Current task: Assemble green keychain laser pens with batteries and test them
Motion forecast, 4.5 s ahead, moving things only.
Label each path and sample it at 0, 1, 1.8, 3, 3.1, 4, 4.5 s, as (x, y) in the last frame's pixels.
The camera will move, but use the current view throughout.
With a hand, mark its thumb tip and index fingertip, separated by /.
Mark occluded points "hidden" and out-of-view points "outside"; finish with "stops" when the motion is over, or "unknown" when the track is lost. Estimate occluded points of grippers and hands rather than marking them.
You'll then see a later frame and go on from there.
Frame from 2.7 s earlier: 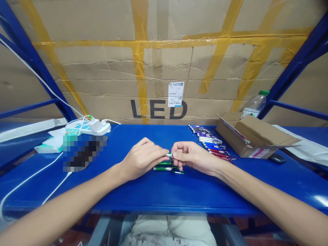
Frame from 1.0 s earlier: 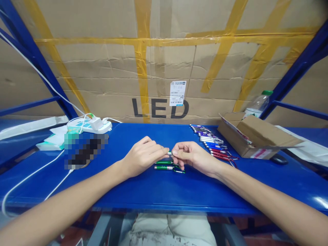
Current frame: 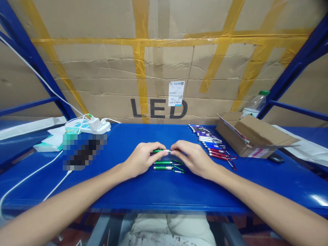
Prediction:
right hand: (172, 152)/(172, 155) (169, 152)/(173, 155) (180, 148)/(174, 148) (180, 147)/(180, 151) (180, 146)/(181, 151) (174, 150)/(170, 146) (173, 151)/(167, 148)

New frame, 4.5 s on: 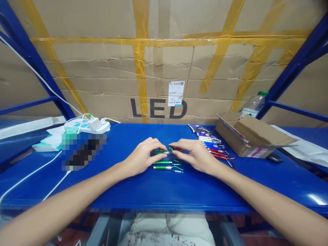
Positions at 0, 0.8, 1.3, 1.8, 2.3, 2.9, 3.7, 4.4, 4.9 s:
green keychain laser pen: (163, 167) (163, 167) (163, 167) (163, 167) (163, 167) (163, 167) (165, 162) stops
green carabiner clip: (172, 149) (172, 148) (171, 148) (171, 147) (175, 155) stops
left hand: (168, 154)/(167, 152) (168, 153)/(168, 152) (167, 152)/(167, 151) (165, 149)/(164, 149) (163, 155)/(163, 155) (165, 175)/(165, 150) (165, 163)/(162, 156) (165, 164)/(163, 154) (160, 162)/(160, 154)
right hand: (173, 151)/(167, 148) (174, 151)/(169, 148) (173, 151)/(170, 150) (174, 150)/(168, 146) (176, 154)/(170, 155) (173, 164)/(170, 148) (171, 163)/(170, 157) (169, 162)/(166, 156) (168, 162)/(165, 155)

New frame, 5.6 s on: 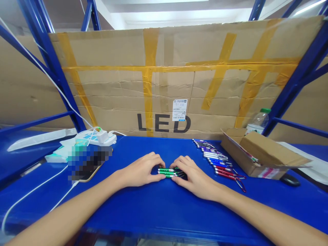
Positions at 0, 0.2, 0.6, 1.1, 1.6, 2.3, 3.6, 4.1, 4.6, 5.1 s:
green keychain laser pen: (166, 170) (166, 170) (166, 170) (167, 170) (167, 169) (166, 169) (169, 170) (169, 169) (166, 163) (165, 162)
green carabiner clip: (179, 171) (179, 170) (179, 171) (179, 171) (180, 171) (180, 170) hidden hidden (178, 163) (178, 164)
left hand: (165, 176)/(164, 171) (165, 176)/(164, 171) (165, 176)/(165, 170) (166, 176)/(165, 171) (166, 177)/(167, 170) (167, 176)/(166, 170) (168, 183)/(165, 178) (168, 179)/(166, 177) (166, 165)/(168, 162) (167, 163)/(167, 161)
right hand: (173, 176)/(170, 172) (173, 177)/(171, 173) (172, 176)/(170, 172) (173, 176)/(171, 172) (174, 178)/(172, 173) (173, 176)/(171, 172) (181, 179)/(179, 178) (178, 171)/(180, 175) (178, 168)/(173, 161) (178, 169)/(173, 165)

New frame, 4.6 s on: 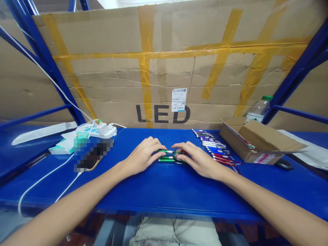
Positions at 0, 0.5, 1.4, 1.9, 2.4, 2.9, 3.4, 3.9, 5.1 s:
green keychain laser pen: (165, 152) (164, 151) (177, 150) (178, 152) (178, 154) (181, 153) (180, 154) (179, 156) (183, 149)
left hand: (165, 153)/(167, 151) (166, 152)/(166, 150) (143, 123)/(162, 130) (143, 124)/(162, 130) (143, 124)/(161, 131) (146, 125)/(163, 134) (145, 125)/(162, 133) (145, 125)/(164, 134) (145, 125)/(164, 135)
right hand: (177, 156)/(172, 150) (177, 157)/(172, 154) (176, 151)/(177, 158) (177, 154)/(178, 159) (177, 156)/(179, 161) (179, 156)/(180, 159) (179, 157)/(181, 160) (178, 159)/(182, 163) (181, 150)/(187, 157)

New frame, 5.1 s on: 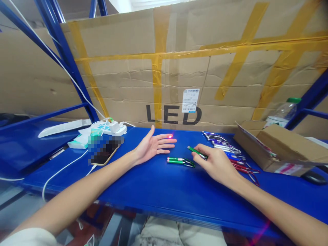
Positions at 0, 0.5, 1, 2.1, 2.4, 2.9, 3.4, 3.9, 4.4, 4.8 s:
green keychain laser pen: (194, 151) (192, 155) (193, 153) (188, 157) (188, 157) (187, 158) (186, 155) (185, 156) (187, 154) (188, 153)
left hand: (155, 125)/(174, 136) (154, 124)/(174, 135) (154, 124)/(173, 135) (149, 122)/(170, 129) (149, 122)/(170, 128) (152, 125)/(173, 132) (150, 123)/(170, 130) stops
right hand: (192, 152)/(197, 160) (190, 158)/(193, 164) (191, 155)/(195, 162) (187, 160)/(188, 164) (187, 160)/(188, 165) (186, 161)/(187, 166) (188, 158)/(179, 153) (187, 160)/(179, 157) (189, 157)/(181, 153) (189, 156)/(182, 153)

